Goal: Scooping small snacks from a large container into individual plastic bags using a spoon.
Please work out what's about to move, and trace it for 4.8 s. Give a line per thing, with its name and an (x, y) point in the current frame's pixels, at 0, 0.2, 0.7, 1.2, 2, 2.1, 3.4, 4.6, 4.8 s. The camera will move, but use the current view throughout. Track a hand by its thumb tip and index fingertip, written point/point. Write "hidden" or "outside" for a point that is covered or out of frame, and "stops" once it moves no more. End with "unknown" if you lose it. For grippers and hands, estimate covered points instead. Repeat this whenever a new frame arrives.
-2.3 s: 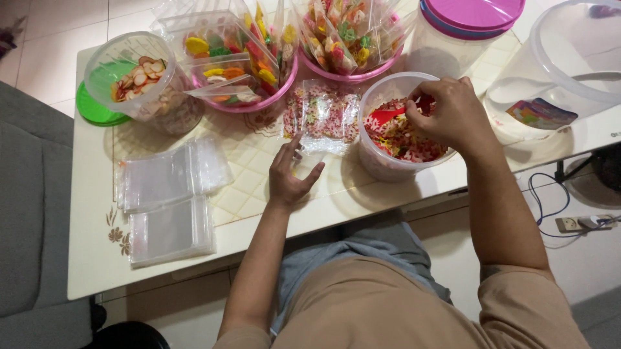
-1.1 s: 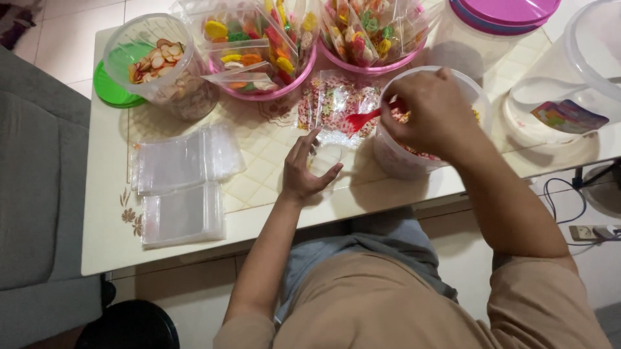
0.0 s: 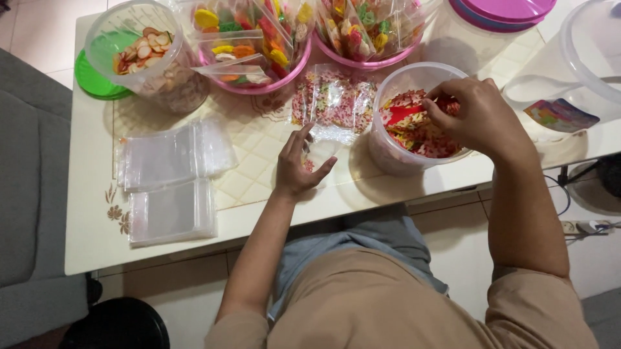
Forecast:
red plastic spoon: (411, 111) (416, 103) (415, 98) (416, 96) (375, 104) (390, 94) (412, 96) (408, 106) (413, 100)
right hand: (430, 109)/(433, 101) (433, 100)/(437, 99) (435, 94)/(436, 91) (440, 94)/(443, 89) (401, 106)/(398, 101) (411, 93)/(416, 91) (437, 91)/(443, 85) (426, 100)/(432, 94) (432, 97)/(439, 90)

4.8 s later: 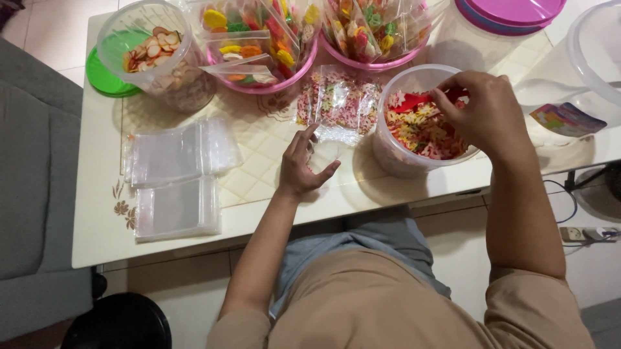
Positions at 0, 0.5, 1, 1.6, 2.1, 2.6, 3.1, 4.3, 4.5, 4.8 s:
red plastic spoon: (419, 100) (412, 95) (392, 89) (412, 107) (419, 106) (415, 115) stops
right hand: (438, 97)/(445, 90) (434, 91)/(440, 84) (412, 84)/(417, 82) (428, 101)/(435, 94) (436, 100)/(445, 98) (433, 111)/(436, 102) (435, 110)/(442, 102) (424, 106)/(428, 99) (430, 109)/(435, 102) (432, 108)/(436, 101)

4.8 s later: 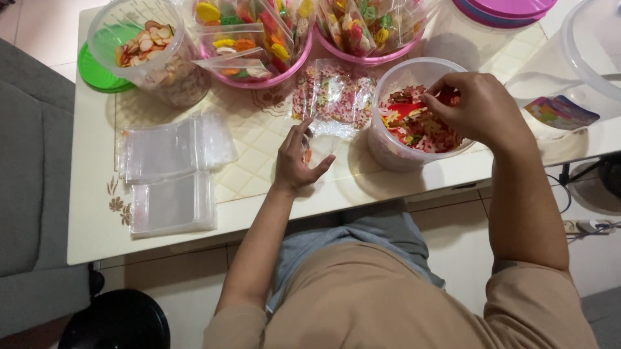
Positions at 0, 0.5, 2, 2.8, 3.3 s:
red plastic spoon: (413, 107) (419, 99) (411, 102) (414, 93) (363, 111)
right hand: (430, 102)/(434, 95) (437, 94)/(445, 87) (423, 97)/(429, 91) (432, 90)/(441, 83) (382, 102)/(384, 97)

